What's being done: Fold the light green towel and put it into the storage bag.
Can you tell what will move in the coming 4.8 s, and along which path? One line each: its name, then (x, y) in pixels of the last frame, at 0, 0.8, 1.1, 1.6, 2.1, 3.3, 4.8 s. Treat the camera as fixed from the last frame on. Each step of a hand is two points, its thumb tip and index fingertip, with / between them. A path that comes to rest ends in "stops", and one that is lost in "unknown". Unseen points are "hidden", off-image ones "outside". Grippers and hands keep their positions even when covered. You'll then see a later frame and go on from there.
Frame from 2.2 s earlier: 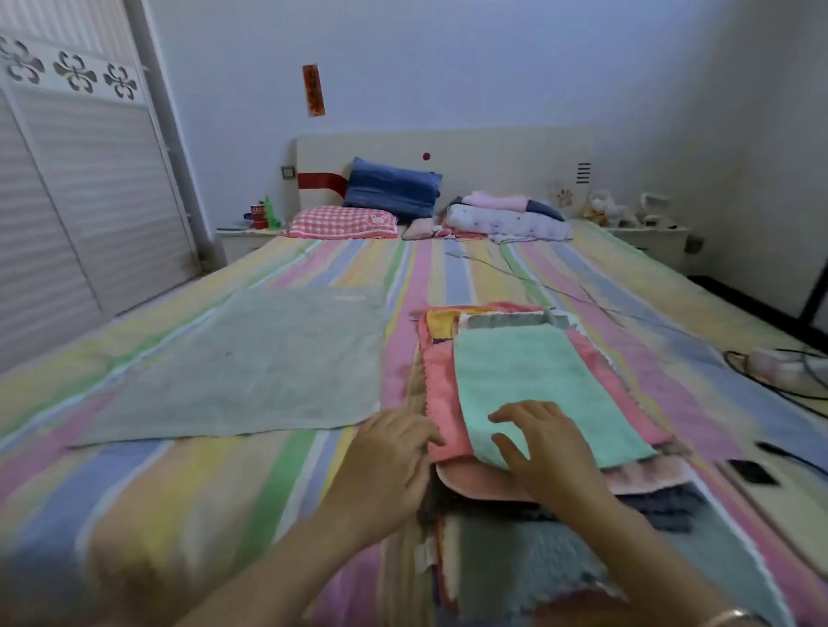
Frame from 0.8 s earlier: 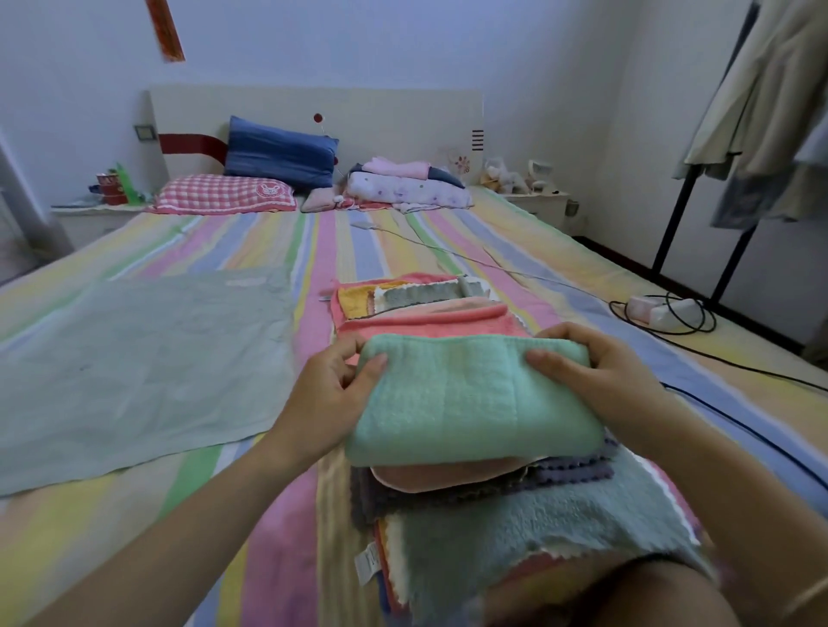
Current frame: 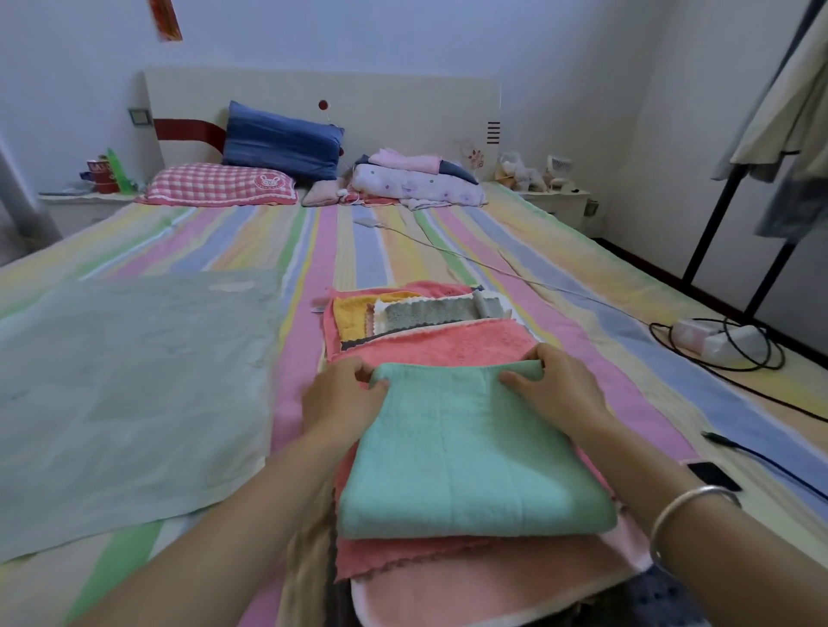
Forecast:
light green towel: (468, 452) (462, 458) (462, 461) (485, 512) (471, 492) (445, 490) (168, 519)
left hand: (384, 376)/(378, 383) (422, 559)/(460, 484) (424, 546)/(429, 505) (433, 476)/(422, 477) (419, 442)/(391, 431) (439, 461)/(459, 440) (43, 555)/(49, 506)
right hand: (500, 370)/(522, 370) (533, 550)/(494, 484) (547, 548)/(508, 479) (572, 454)/(584, 415) (525, 434)/(526, 436) (446, 454)/(484, 380) (175, 521)/(217, 483)

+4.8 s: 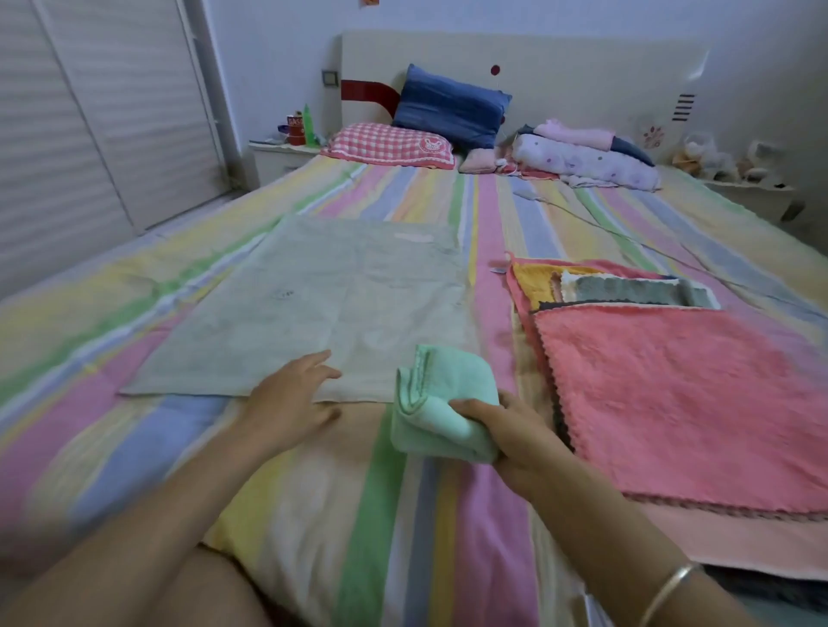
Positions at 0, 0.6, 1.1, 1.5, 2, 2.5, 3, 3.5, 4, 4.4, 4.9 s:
light green towel: (446, 403) (473, 389) (546, 593) (524, 606) (551, 565) stops
translucent plastic storage bag: (339, 300) (328, 316) (334, 367) (335, 366) (335, 366) (337, 366) (337, 367) (337, 363) stops
left hand: (339, 406)/(338, 374) (369, 387)/(368, 391) (441, 501)/(441, 467) (439, 486)/(442, 474) (403, 497)/(433, 476) (399, 504)/(391, 506) (405, 507)/(396, 509) (396, 474)/(395, 477) (392, 461)/(391, 475) (392, 457)/(382, 477) (387, 444)/(390, 453)
right hand: (446, 407)/(460, 390) (483, 392)/(483, 378) (515, 527)/(483, 458) (495, 524)/(473, 489) (447, 570)/(433, 511) (447, 563)/(430, 512) (447, 561)/(430, 515) (440, 549)/(419, 492) (438, 493)/(410, 476) (425, 484)/(407, 472) (430, 497)/(416, 484)

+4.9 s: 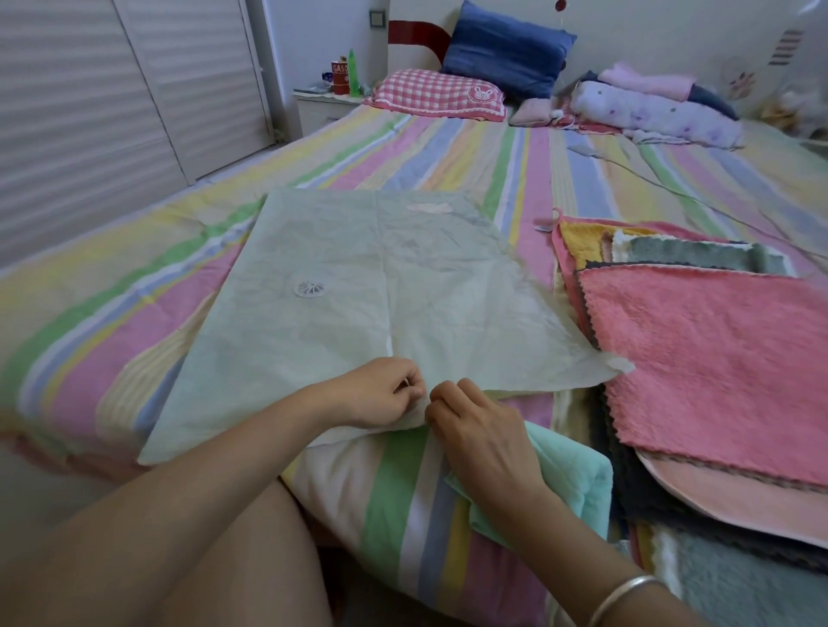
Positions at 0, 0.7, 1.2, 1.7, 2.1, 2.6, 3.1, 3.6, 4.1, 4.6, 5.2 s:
light green towel: (559, 481) (559, 481) (559, 481) (559, 481) (559, 481) (559, 481) (559, 481) (559, 481) (571, 507) (565, 493) (444, 420)
translucent plastic storage bag: (373, 308) (388, 277) (385, 275) (377, 294) (374, 297) (388, 291) (402, 290) (421, 283) (420, 291) (419, 300) (403, 307)
left hand: (417, 387)/(419, 395) (406, 309)/(414, 313) (327, 207)/(362, 215) (497, 345)/(508, 311) (515, 282)/(505, 278) (394, 384)/(397, 332) (413, 359)/(397, 372) (360, 218)/(357, 234) (440, 326)/(431, 296) (396, 361)/(443, 336) (374, 308)/(412, 266)
right hand: (455, 440)/(442, 426) (454, 439)/(447, 436) (440, 420)/(449, 408) (503, 373)/(526, 333) (543, 370)/(552, 352) (534, 372)/(560, 345) (407, 432)/(404, 388) (413, 434)/(416, 442) (577, 424)/(527, 409) (558, 441)/(552, 409) (446, 387)/(453, 383)

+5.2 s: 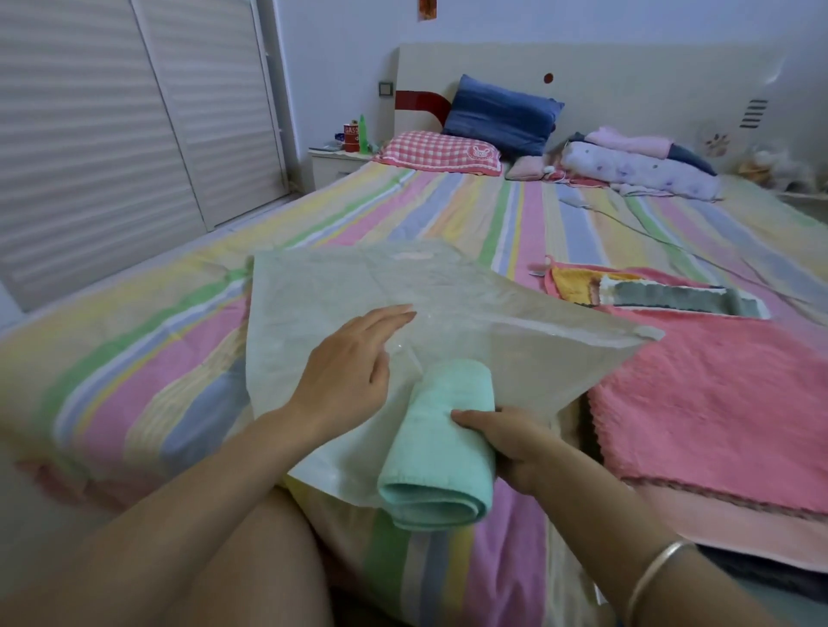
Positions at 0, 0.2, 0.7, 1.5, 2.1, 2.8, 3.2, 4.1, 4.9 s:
light green towel: (442, 443) (429, 406) (379, 333) (340, 299) (319, 301) (318, 279) (303, 263) (292, 263) (292, 256)
translucent plastic storage bag: (408, 343) (409, 346) (421, 375) (412, 348) (416, 346) (398, 335) (386, 320) (376, 312) (402, 333)
left hand: (382, 344)/(416, 308) (410, 368)/(449, 366) (267, 301)/(280, 290) (309, 286)/(284, 278) (252, 277)/(255, 290) (247, 271)/(254, 280) (250, 272)/(256, 285) (251, 277)/(248, 290) (249, 310)/(212, 296)
right hand: (446, 416)/(452, 414) (434, 378)/(431, 368) (392, 321)/(406, 334) (309, 302)/(311, 284) (308, 302)/(304, 291) (302, 270)/(289, 258) (282, 251)/(282, 244) (268, 257)/(281, 253) (305, 312)/(312, 314)

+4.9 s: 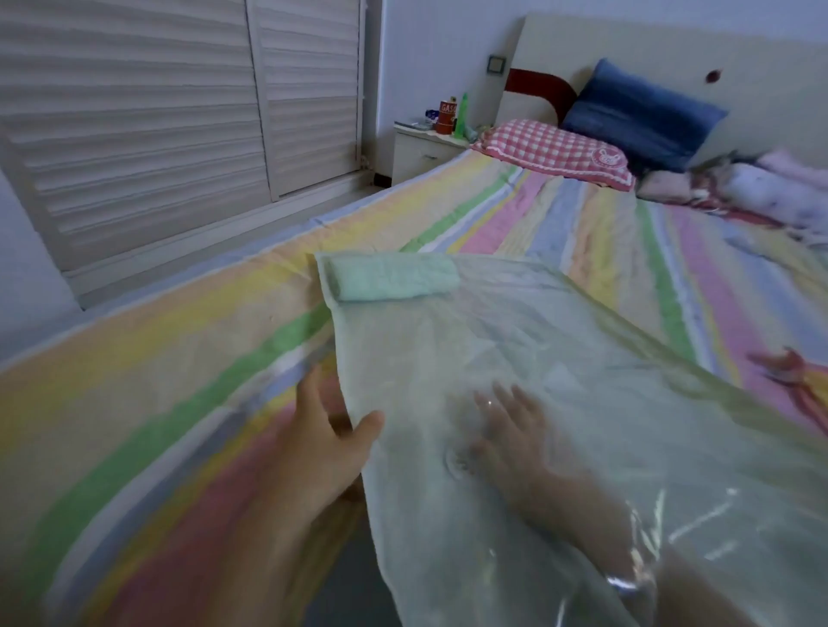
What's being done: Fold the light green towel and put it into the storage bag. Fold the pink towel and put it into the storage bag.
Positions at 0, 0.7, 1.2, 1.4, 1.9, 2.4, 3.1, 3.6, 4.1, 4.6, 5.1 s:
translucent plastic storage bag: (556, 427) (556, 467) (542, 452) stops
left hand: (383, 407)/(320, 359) outside/(605, 605) outside outside outside outside outside outside outside outside outside
right hand: (471, 421)/(466, 410) outside outside outside outside unknown

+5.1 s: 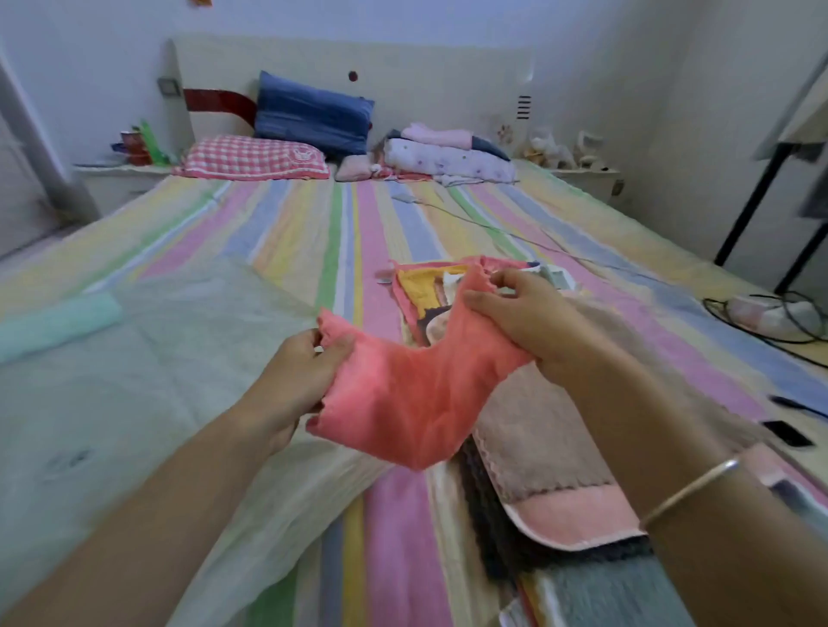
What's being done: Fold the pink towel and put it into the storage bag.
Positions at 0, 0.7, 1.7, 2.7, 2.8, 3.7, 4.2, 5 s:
translucent plastic storage bag: (168, 414) (168, 414) (168, 414) (168, 414) (168, 414) (191, 419) stops
pink towel: (420, 394) (164, 498) (127, 514) (92, 554) (88, 562) (315, 523) (266, 540) (238, 589)
left hand: (347, 333)/(355, 346) (127, 487)/(136, 482) (173, 519)/(187, 445) outside/(137, 605) outside/(143, 604) outside/(194, 606) (229, 609)/(227, 578) (96, 512)/(153, 497)
right hand: (463, 290)/(463, 287) (268, 451)/(241, 425) (192, 539)/(226, 442) (177, 609)/(168, 573) (178, 595)/(166, 547) (366, 457)/(348, 418) (218, 613)/(311, 492) (297, 608)/(281, 561)

